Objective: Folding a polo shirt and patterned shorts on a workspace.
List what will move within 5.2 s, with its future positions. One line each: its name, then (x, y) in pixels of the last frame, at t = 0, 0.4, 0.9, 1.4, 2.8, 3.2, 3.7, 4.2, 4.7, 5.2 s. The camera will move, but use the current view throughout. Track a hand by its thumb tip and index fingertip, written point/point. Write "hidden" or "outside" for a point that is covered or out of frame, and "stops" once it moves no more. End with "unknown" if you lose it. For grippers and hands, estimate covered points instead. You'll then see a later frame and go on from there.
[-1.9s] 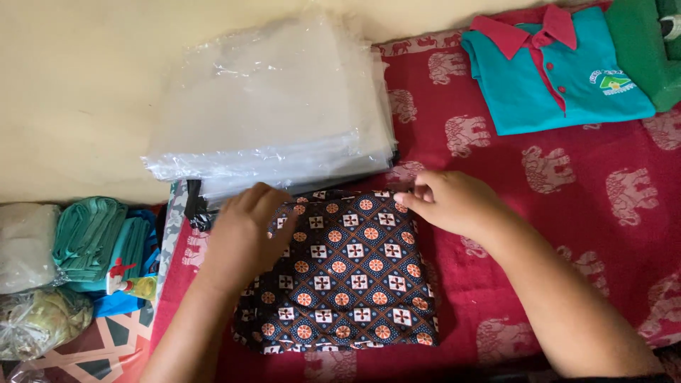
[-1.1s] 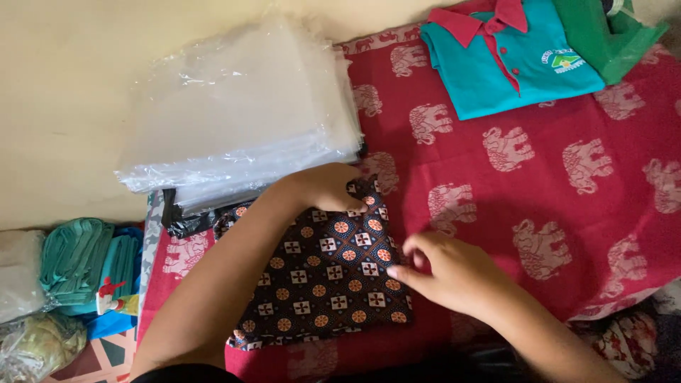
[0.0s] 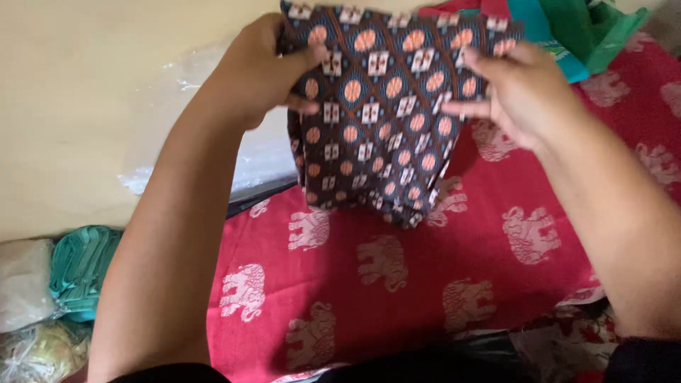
dark patterned shorts: (383, 106) (453, 54) (424, 236) (426, 237) (432, 237) (499, 145) (542, 15) (532, 28) (520, 29) (506, 40)
left hand: (320, 50)/(310, 36) (359, 79)/(354, 39) (357, 313)/(365, 298) (363, 210)/(344, 193) (391, 215)/(384, 166) (432, 138)/(427, 72) (480, 24)/outside (483, 27)/outside (515, 69)/(505, 44) (452, 36)/(451, 18)
right hand: (472, 53)/(464, 51) (548, 58)/(553, 24) (511, 323)/(493, 299) (488, 219)/(502, 201) (485, 224)/(446, 174) (565, 131)/(515, 68) outside outside (510, 42)/(510, 23) (519, 49)/(518, 33)

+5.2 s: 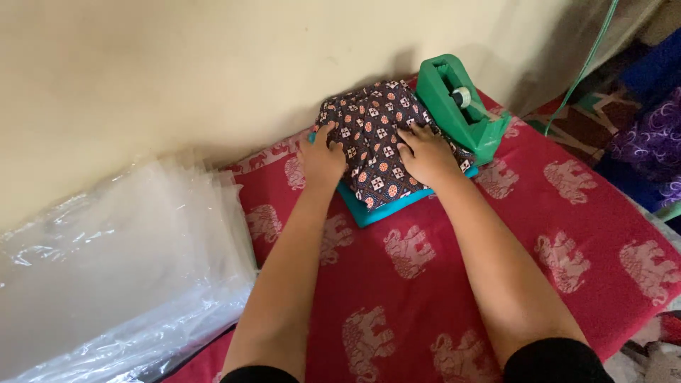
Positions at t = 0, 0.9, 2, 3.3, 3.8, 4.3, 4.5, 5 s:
left hand: (337, 143)/(331, 126) (382, 153)/(374, 131) (346, 176)/(346, 184) (328, 166)/(327, 174) (388, 200)/(381, 185) (391, 201)/(391, 192) (377, 187)/(381, 188) (386, 194)/(388, 198)
right hand: (401, 147)/(397, 130) (404, 149)/(401, 135) (385, 203)/(386, 195) (407, 152)/(417, 140) (405, 152)/(405, 137) (432, 153)/(441, 141) (446, 174)/(446, 158) (453, 166)/(452, 158)

